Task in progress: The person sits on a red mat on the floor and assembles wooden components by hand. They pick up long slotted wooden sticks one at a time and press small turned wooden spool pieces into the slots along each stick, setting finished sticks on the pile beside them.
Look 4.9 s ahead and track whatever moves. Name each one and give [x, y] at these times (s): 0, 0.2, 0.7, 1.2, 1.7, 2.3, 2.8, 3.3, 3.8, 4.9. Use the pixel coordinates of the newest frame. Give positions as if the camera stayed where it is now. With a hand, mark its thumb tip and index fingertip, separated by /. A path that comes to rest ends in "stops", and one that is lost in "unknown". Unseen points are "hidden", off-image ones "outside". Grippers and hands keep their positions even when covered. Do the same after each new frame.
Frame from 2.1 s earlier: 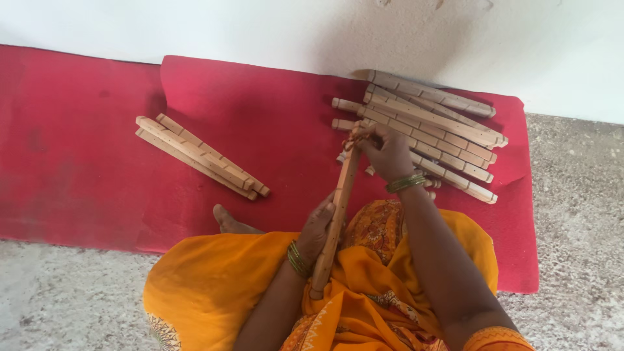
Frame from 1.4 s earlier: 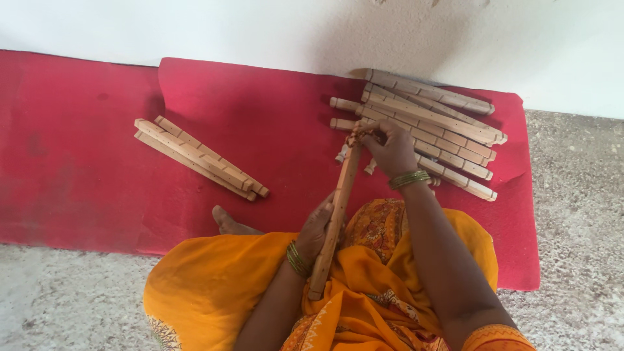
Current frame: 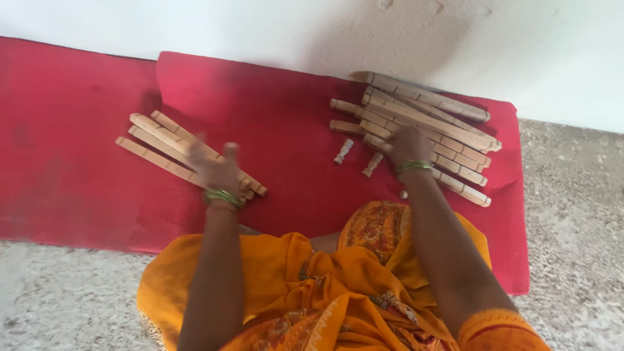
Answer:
long grooved wooden stick: [431, 170] [427, 170] [409, 165] [314, 175] [299, 167] [262, 154] [262, 164] [257, 167] [251, 171] [247, 169]
small red-orange patterned rag: hidden hidden hidden [307, 186] [348, 144] [317, 167] [306, 161] [300, 164] stops
left hand: [232, 145]/[199, 135] [291, 187]/[274, 161] [315, 190]/[304, 169] [254, 174]/[294, 167] [288, 166]/[287, 154] [285, 167]/[282, 168] [296, 177]/[291, 168] [295, 180]/[286, 171] [293, 177]/[288, 171] [292, 170]/[284, 171]
right hand: [386, 144]/[392, 145] [392, 149]/[402, 145] [371, 153]/[383, 149] [311, 186]/[305, 173] [351, 140]/[350, 136] [318, 163]/[315, 159] [316, 159]/[305, 159] [301, 167]/[302, 166] [300, 172]/[297, 161] [304, 168]/[296, 159]

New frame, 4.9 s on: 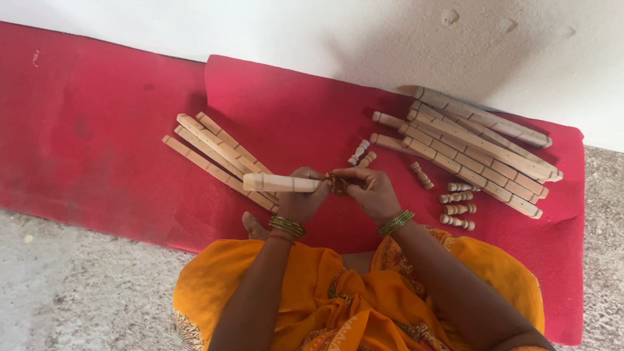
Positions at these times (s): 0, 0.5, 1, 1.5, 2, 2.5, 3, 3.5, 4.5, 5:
long grooved wooden stick: [288, 183] [296, 192] [296, 189] [291, 189] [294, 186] [292, 186] [294, 187] [301, 187] stops
small red-orange patterned rag: [336, 183] [338, 183] [337, 187] [336, 187] [344, 185] [345, 188] [342, 186] [358, 186] [349, 188] [352, 188]
left hand: [329, 183]/[321, 183] [333, 187]/[327, 185] [334, 187]/[329, 186] [330, 186]/[327, 183] [293, 168]/[294, 160] [286, 165]/[294, 166] [293, 167]/[301, 166] [298, 165]/[302, 166] [306, 168]/[307, 165] [302, 168]/[303, 164]
right hand: [342, 184]/[334, 173] [341, 184]/[340, 178] [338, 187]/[336, 178] [336, 185]/[334, 179] [345, 185]/[346, 180] [346, 191]/[341, 181] [341, 189]/[339, 184] [356, 187]/[354, 181] [346, 186]/[344, 181] [351, 185]/[349, 180]

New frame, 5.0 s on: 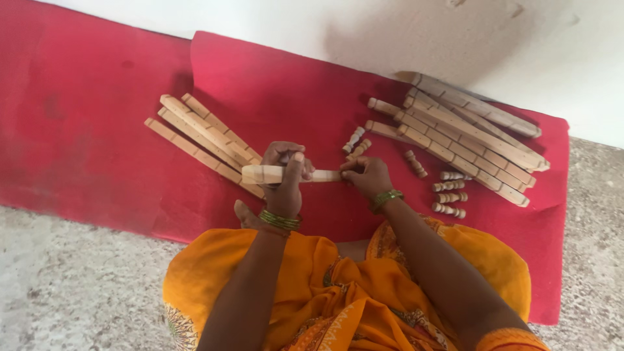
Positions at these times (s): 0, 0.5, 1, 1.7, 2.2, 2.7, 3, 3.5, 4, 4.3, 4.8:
long grooved wooden stick: [295, 175] [286, 172] [300, 170] [313, 209] [337, 209] [330, 190] [319, 185] [321, 191] [320, 190] [317, 199] [311, 194]
small red-orange patterned rag: [346, 175] [320, 178] [354, 174] [377, 193] [391, 200] [375, 195] [365, 190] [344, 189] [369, 188] [361, 187] [341, 186]
left hand: [299, 155]/[300, 151] [307, 155]/[303, 140] [322, 154]/[309, 133] [310, 209]/[311, 198] [341, 190]/[338, 179] [299, 151]/[319, 148] [300, 156]/[314, 154] [300, 172]/[314, 182] [297, 164]/[314, 153] [281, 188]/[330, 160] [274, 178]/[315, 149]
right hand: [345, 173]/[343, 168] [324, 180]/[321, 175] [352, 169]/[352, 164] [373, 180]/[374, 172] [391, 191]/[391, 185] [376, 184]/[375, 178] [367, 183]/[365, 176] [346, 185]/[343, 177] [367, 184]/[364, 179] [360, 179]/[358, 173] [342, 186]/[337, 179]

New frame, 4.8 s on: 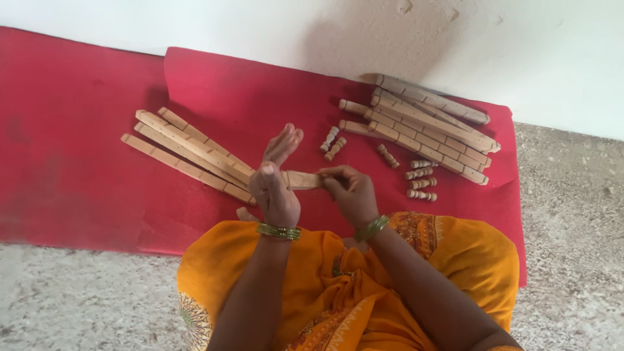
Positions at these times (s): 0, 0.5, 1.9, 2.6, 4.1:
long grooved wooden stick: [299, 180] [305, 181] [316, 174] [326, 172] [305, 184]
small red-orange patterned rag: [324, 179] [343, 179] [359, 186] [355, 185] [337, 181]
left hand: [265, 167]/[299, 140] [272, 168]/[305, 140] [293, 159]/[303, 149] [314, 165]/[323, 153] [280, 167]/[306, 164]
right hand: [324, 179]/[319, 173] [340, 174]/[336, 170] [361, 178]/[362, 165] [338, 185]/[344, 176] [343, 183]/[338, 175]

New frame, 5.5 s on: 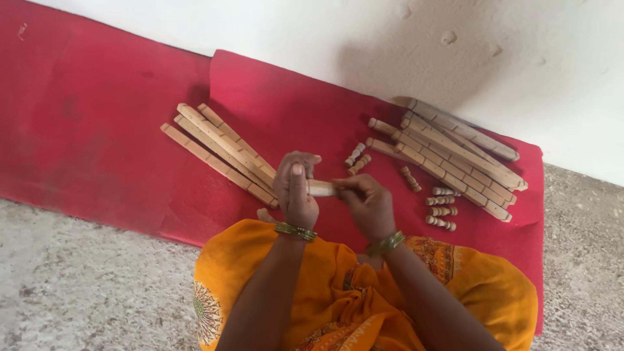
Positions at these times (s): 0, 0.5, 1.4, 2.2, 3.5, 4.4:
long grooved wooden stick: [320, 188] [332, 185] [321, 186] [316, 187] [327, 180] [344, 178]
small red-orange patterned rag: [338, 189] [371, 195] [341, 190] [325, 186] [337, 183] [352, 181]
left hand: [296, 165]/[316, 164] [302, 164]/[319, 155] [291, 157]/[309, 160] [297, 166]/[310, 145] [318, 173]/[330, 169] [335, 171]/[342, 152]
right hand: [342, 187]/[335, 183] [372, 191]/[368, 186] [343, 190]/[340, 187] [328, 186]/[324, 180] [339, 186]/[337, 181] [356, 184]/[355, 177]

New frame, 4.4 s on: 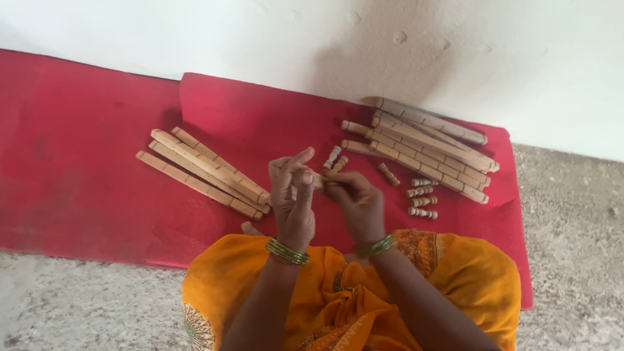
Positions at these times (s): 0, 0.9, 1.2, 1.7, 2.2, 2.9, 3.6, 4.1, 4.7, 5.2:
long grooved wooden stick: [317, 180] [296, 186] [302, 184] [312, 182] [308, 185] [296, 190] [284, 192] [306, 187] [309, 195] [309, 201]
small red-orange patterned rag: [328, 183] [335, 190] [340, 191] [348, 192] [351, 194] [319, 192] [291, 191] [345, 194] [361, 195] [342, 201]
left hand: [307, 175]/[311, 156] [268, 165]/[279, 149] [270, 166]/[280, 147] [273, 162]/[280, 151] [293, 171]/[294, 169] [258, 172]/[272, 170] [265, 175]/[276, 168] [264, 170]/[276, 163] [258, 184]/[267, 161] [275, 180]/[299, 178]
right hand: [332, 186]/[330, 179] [338, 188]/[335, 183] [293, 190]/[289, 184] [349, 191]/[345, 185] [351, 191]/[348, 183] [319, 189]/[316, 185] [295, 191]/[291, 189] [344, 191]/[340, 186] [362, 185]/[361, 175] [345, 198]/[341, 191]

